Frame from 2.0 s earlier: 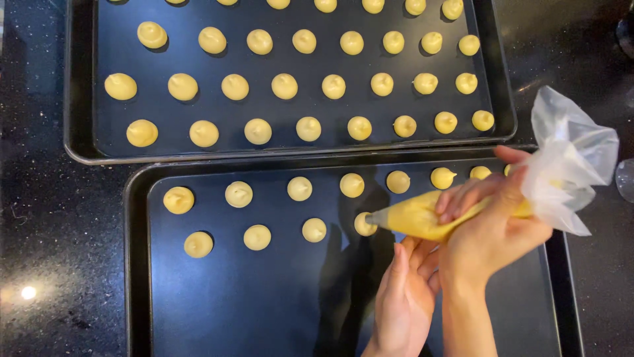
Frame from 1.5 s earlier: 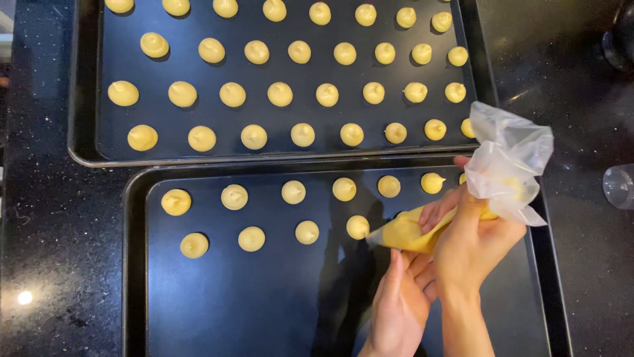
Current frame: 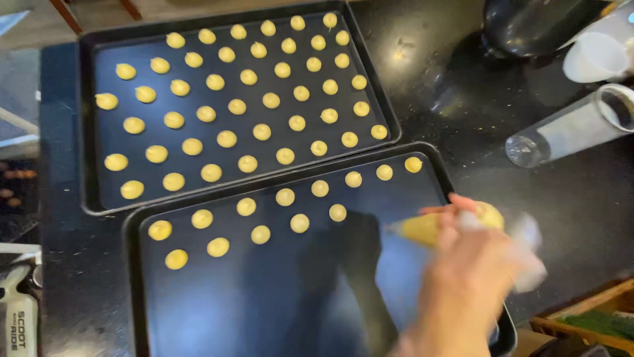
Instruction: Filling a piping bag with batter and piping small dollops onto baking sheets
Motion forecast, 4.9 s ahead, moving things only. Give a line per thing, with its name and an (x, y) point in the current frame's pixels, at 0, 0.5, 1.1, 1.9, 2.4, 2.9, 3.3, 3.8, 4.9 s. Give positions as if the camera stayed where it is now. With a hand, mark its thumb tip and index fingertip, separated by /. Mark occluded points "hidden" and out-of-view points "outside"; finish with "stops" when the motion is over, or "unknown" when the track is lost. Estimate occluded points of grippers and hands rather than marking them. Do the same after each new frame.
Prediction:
clear plastic piping bag: (474, 226) (447, 201) (457, 204) (456, 192) (490, 189) (490, 193) (489, 192) (485, 186) (212, 324)
left hand: (480, 235)/(458, 228) (392, 216)/(418, 204) (405, 216)/(424, 206) (409, 211)/(417, 196) (440, 208)/(446, 193) (441, 207)/(450, 194) (440, 209)/(450, 197) (439, 208)/(444, 195) (179, 328)/(212, 304)
right hand: (437, 221)/(451, 189) (440, 177)/(419, 197) (452, 181)/(431, 201) (459, 171)/(440, 188) (505, 169)/(481, 182) (495, 168)/(470, 186) (494, 168)/(469, 187) (499, 163)/(472, 179) (181, 299)/(173, 312)

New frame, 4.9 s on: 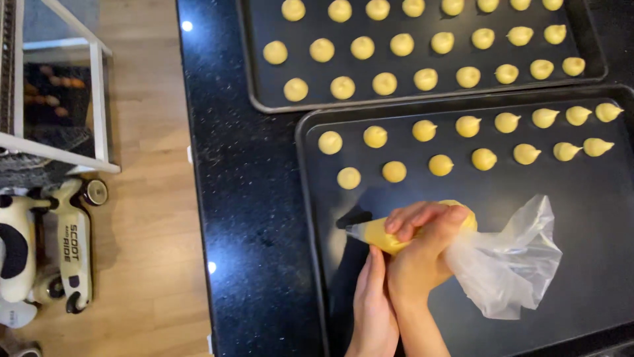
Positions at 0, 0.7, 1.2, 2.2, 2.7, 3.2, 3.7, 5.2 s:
clear plastic piping bag: (456, 246) (440, 245) (437, 230) (494, 242) (494, 233) (540, 220) (544, 230) (604, 219)
left hand: (373, 249)/(398, 229) (369, 252)/(394, 234) (364, 252)/(384, 224) (413, 247)/(435, 231) (411, 245)/(433, 225) (450, 241)/(460, 208) (474, 240)/(485, 219) (528, 240)/(529, 217)
right hand: (464, 207)/(419, 226) (441, 217)/(405, 233) (458, 199)/(415, 213) (508, 217)/(458, 221) (517, 202)/(462, 212) (585, 192)/(523, 199) (565, 202)/(507, 207) outside/(585, 181)

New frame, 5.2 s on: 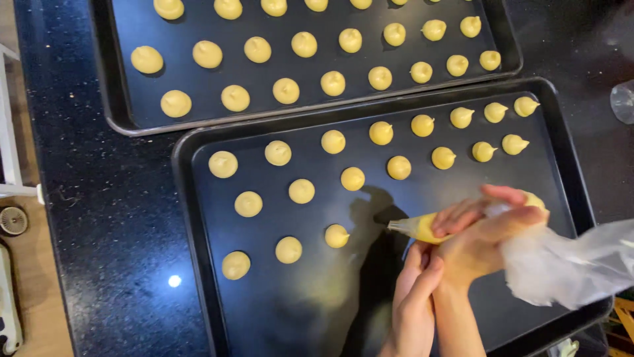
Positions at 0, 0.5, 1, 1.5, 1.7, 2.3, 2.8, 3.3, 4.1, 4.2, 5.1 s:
clear plastic piping bag: (510, 238) (497, 238) (491, 229) (510, 217) outside hidden outside (540, 124) (563, 208) (561, 208) (566, 217)
left hand: (438, 265)/(445, 232) (437, 257)/(449, 232) (436, 257)/(445, 218) (423, 263)/(441, 236) (426, 303)/(432, 329) unknown
right hand: (543, 225)/(494, 193) (507, 208)/(461, 202) (498, 202)/(449, 198) (529, 176)/(479, 181) outside/(620, 204) unknown

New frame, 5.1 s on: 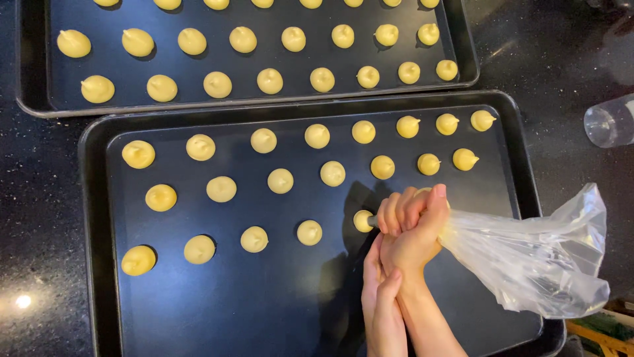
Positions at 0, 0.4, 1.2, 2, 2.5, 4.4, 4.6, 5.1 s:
clear plastic piping bag: (475, 240) (477, 225) (524, 227) (528, 227) (528, 218) outside outside outside
left hand: (399, 270)/(386, 230) (379, 268)/(383, 239) (435, 260)/(433, 229) (436, 259)/(429, 226) (432, 258)/(425, 225) unknown
right hand: (439, 186)/(414, 231) (446, 177)/(421, 222) (510, 179)/(462, 223) (513, 182)/(472, 220) (492, 179)/(468, 216) outside outside outside

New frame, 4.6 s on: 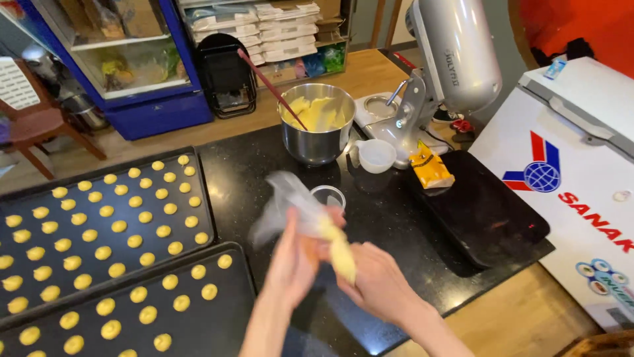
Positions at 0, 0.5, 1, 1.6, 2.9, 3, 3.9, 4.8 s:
clear plastic piping bag: (315, 223) (310, 160) (334, 183) (333, 179) (349, 231) stops
stainless steel mixing bowl: (317, 122) (317, 122) (317, 122) (317, 122) (317, 122) (318, 121) (307, 144) (312, 129)
maroon-handled spatula: (272, 90) (272, 90) (272, 90) (272, 90) (272, 90) (272, 90) (330, 144) (425, 106)
left hand: (294, 218)/(326, 203) (317, 148)/(312, 156) (280, 180)/(299, 190) (331, 170)/(326, 181) (263, 127)/(273, 128) (266, 107)/(280, 108) (263, 134)/(267, 126) (202, 150)/(198, 73)
right hand: (342, 260)/(331, 240) (325, 180)/(326, 172) (371, 170)/(367, 171) (368, 168)/(369, 152) (371, 153)/(365, 152) (363, 118)/(358, 118) (335, 156)/(349, 162) (483, 55)/(467, 41)

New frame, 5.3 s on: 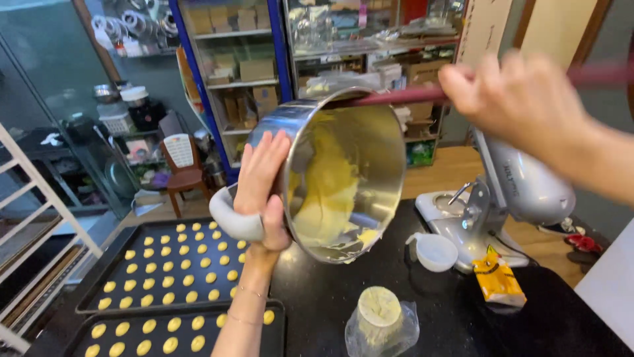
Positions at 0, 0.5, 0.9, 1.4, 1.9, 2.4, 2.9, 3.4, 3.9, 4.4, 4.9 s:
clear plastic piping bag: (380, 322) (380, 322) (380, 322) (380, 322) (380, 322) (380, 322) (380, 322) (380, 322) (380, 322) (380, 322) (387, 305)
stainless steel mixing bowl: (327, 176) (317, 141) (344, 167) (352, 134) (351, 130) (345, 136) (330, 183) (340, 216) (346, 227) stops
maroon-handled spatula: (461, 89) (463, 131) (478, 64) (473, 96) (475, 122) (387, 228) (384, 257) (384, 274) (400, 239) (399, 232) (399, 226)
tall clear plastic cup: (378, 317) (378, 317) (378, 317) (378, 317) (378, 317) (378, 317) (378, 317) (378, 317) (378, 317) (378, 317) (387, 304)
left hand: (272, 196)/(285, 143) (255, 195)/(257, 167) (255, 207)/(262, 182) (288, 179)/(301, 121) (306, 192)/(319, 138) (311, 196)/(326, 149) (265, 218)/(276, 230) (296, 234)/(297, 220) (310, 241)/(310, 228) outside/(344, 335) (402, 348)/(367, 307)
right hand: (463, 77)/(465, 88) (484, 158)/(507, 138) (406, 56)/(452, 70) (461, 104)/(495, 71) (507, 145)/(477, 115) (422, 240)/(405, 223) (423, 268)/(401, 263) (434, 302)/(421, 295) (443, 273)/(432, 263) (435, 261)/(426, 253) (432, 252)/(423, 242)

